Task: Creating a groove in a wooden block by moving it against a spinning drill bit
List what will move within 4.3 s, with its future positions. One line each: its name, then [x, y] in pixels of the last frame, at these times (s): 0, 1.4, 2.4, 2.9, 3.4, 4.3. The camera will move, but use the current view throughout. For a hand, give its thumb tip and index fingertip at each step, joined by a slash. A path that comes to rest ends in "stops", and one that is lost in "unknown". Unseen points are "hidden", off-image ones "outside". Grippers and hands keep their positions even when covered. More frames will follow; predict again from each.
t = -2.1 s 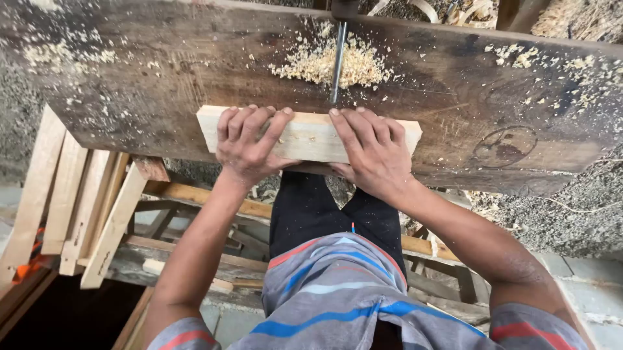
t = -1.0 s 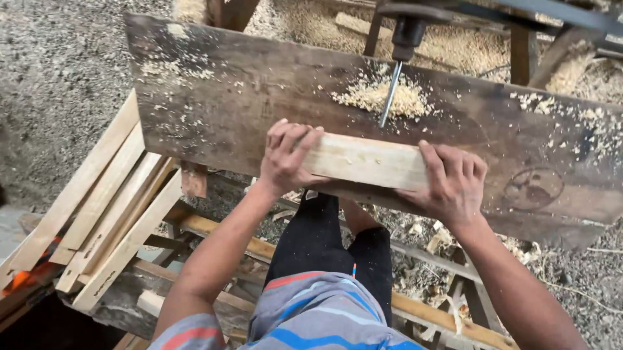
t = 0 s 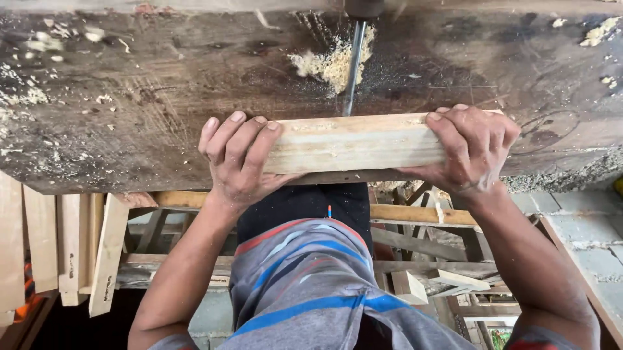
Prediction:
pale rectangular wooden block: [358, 143] [355, 128] [349, 120] [354, 128] [365, 121] [363, 116]
left hand: [306, 171]/[276, 128] [306, 155]/[273, 114] [301, 137]/[266, 103] [301, 166]/[268, 120] [311, 156]/[278, 106] [311, 150]/[272, 101]
right hand: [395, 171]/[431, 119] [400, 156]/[433, 102] [395, 148]/[438, 88] [394, 155]/[428, 96] [402, 150]/[440, 92] [405, 150]/[442, 87]

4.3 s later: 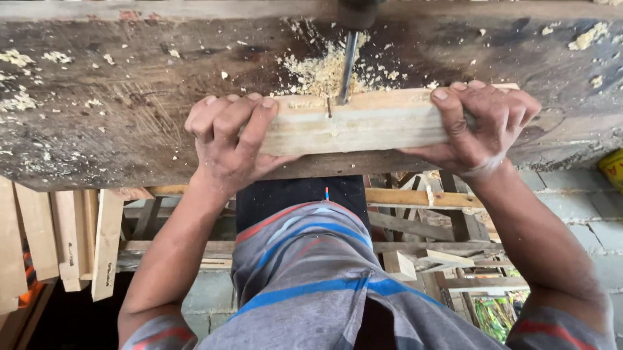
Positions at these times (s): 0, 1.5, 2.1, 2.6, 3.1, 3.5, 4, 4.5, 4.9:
pale rectangular wooden block: [360, 121] [349, 129] [349, 128] [341, 120] [357, 132] [361, 121] [360, 123] [358, 120] [361, 118]
left hand: [308, 152]/[269, 105] [297, 157]/[264, 118] [296, 151]/[259, 112] [288, 149]/[254, 104] [301, 166]/[263, 131] [304, 152]/[270, 102] [298, 156]/[261, 112] [295, 153]/[255, 110] [301, 150]/[261, 101]
right hand: [400, 154]/[440, 94] [396, 150]/[432, 106] [400, 154]/[431, 106] [403, 151]/[435, 102] [405, 157]/[432, 104] [405, 151]/[445, 102] [406, 148]/[442, 97] [405, 143]/[439, 91] [416, 146]/[447, 92]

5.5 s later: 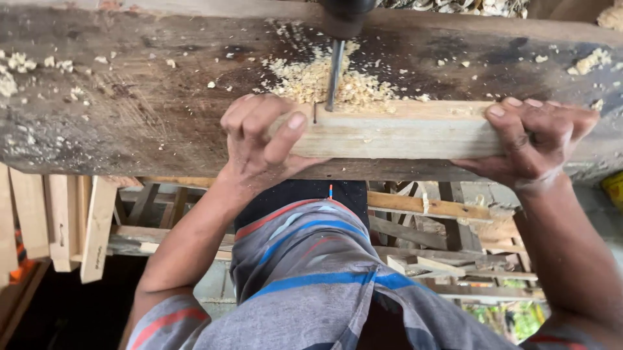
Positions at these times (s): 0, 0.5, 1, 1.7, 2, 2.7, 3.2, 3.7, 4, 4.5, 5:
pale rectangular wooden block: [401, 130] [389, 129] [352, 132] [332, 143] [333, 140] [328, 132] [328, 133] [344, 141] [347, 129] [343, 131] [338, 130]
left hand: [333, 150]/[296, 122] [311, 153]/[271, 118] [284, 159]/[258, 104] [270, 173]/[251, 124] [273, 169]/[251, 122] [273, 158]/[246, 112] [273, 159]/[246, 108] [281, 173]/[253, 127] [283, 159]/[261, 102] [279, 160]/[250, 107] [273, 160]/[251, 104]
right hand: [454, 161]/[493, 111] [431, 160]/[473, 110] [393, 155]/[436, 110] [378, 169]/[412, 130] [383, 165]/[414, 124] [380, 162]/[415, 117] [382, 167]/[417, 116] [389, 172]/[421, 121] [392, 163]/[431, 116] [395, 160]/[429, 113] [390, 163]/[423, 113]

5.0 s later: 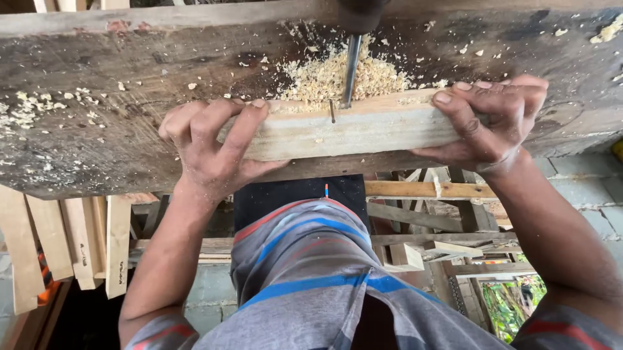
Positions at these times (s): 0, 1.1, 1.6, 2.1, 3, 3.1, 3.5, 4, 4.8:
pale rectangular wooden block: [352, 125] [350, 126] [393, 122] [350, 130] [342, 138] [342, 136] [341, 138] [340, 138] [338, 131]
left hand: [288, 164]/[261, 109] [285, 163]/[245, 117] [323, 158]/[293, 108] [289, 168]/[250, 116] [283, 172]/[249, 130] [282, 170]/[249, 130] [285, 170]/[249, 130] [282, 172]/[248, 129] [285, 162]/[242, 122]
right hand: [409, 154]/[441, 98] [406, 144]/[438, 96] [436, 148]/[481, 94] [404, 156]/[439, 99] [395, 162]/[429, 116] [397, 162]/[430, 113] [394, 161]/[426, 116] [392, 162]/[428, 116] [400, 156]/[434, 107]

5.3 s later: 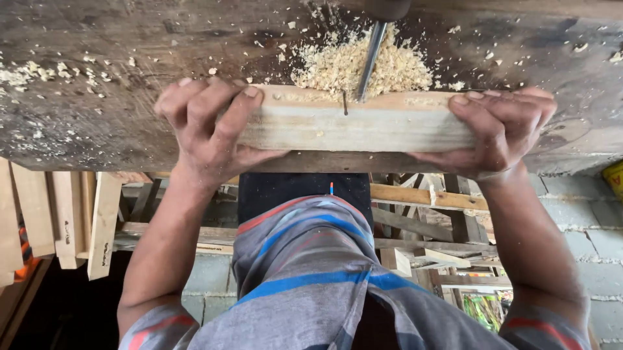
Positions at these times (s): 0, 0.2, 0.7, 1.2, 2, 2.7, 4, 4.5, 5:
pale rectangular wooden block: [354, 121] [363, 133] [367, 122] [363, 122] [364, 125] [373, 128] [352, 134] stops
left hand: [296, 145]/[256, 95] [298, 167]/[257, 126] [303, 149]/[269, 96] [295, 153]/[260, 97] [295, 157]/[254, 103] [304, 164]/[263, 112] [289, 162]/[258, 118] [292, 161]/[262, 114] [170, 300]/[163, 308]
right hand: [407, 151]/[460, 104] [412, 159]/[452, 109] [416, 154]/[465, 108] [418, 158]/[465, 102] [421, 155]/[466, 101] [423, 158]/[470, 106] [403, 161]/[446, 118] [403, 161]/[449, 117] [407, 161]/[444, 113]

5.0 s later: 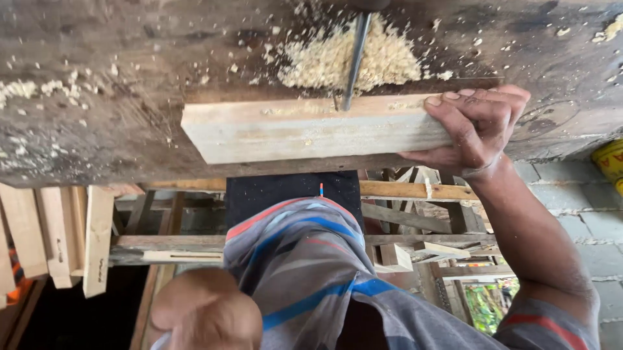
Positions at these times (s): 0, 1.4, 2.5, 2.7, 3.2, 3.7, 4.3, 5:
pale rectangular wooden block: [341, 129] [363, 114] [359, 122] [358, 121] [355, 114] [358, 111] [369, 117] [372, 105]
left hand: [164, 314]/[157, 322] [305, 145]/[282, 89] [298, 156]/[276, 111] [298, 155]/[275, 109] [294, 146]/[272, 102] [297, 140]/[272, 95] [309, 148]/[287, 101] [307, 139]/[281, 95]
right hand: [397, 156]/[431, 107] [417, 145]/[463, 90] [407, 150]/[447, 101] [408, 151]/[448, 99] [410, 145]/[450, 91] [410, 141]/[459, 89] [415, 147]/[462, 94] [419, 144]/[465, 87]

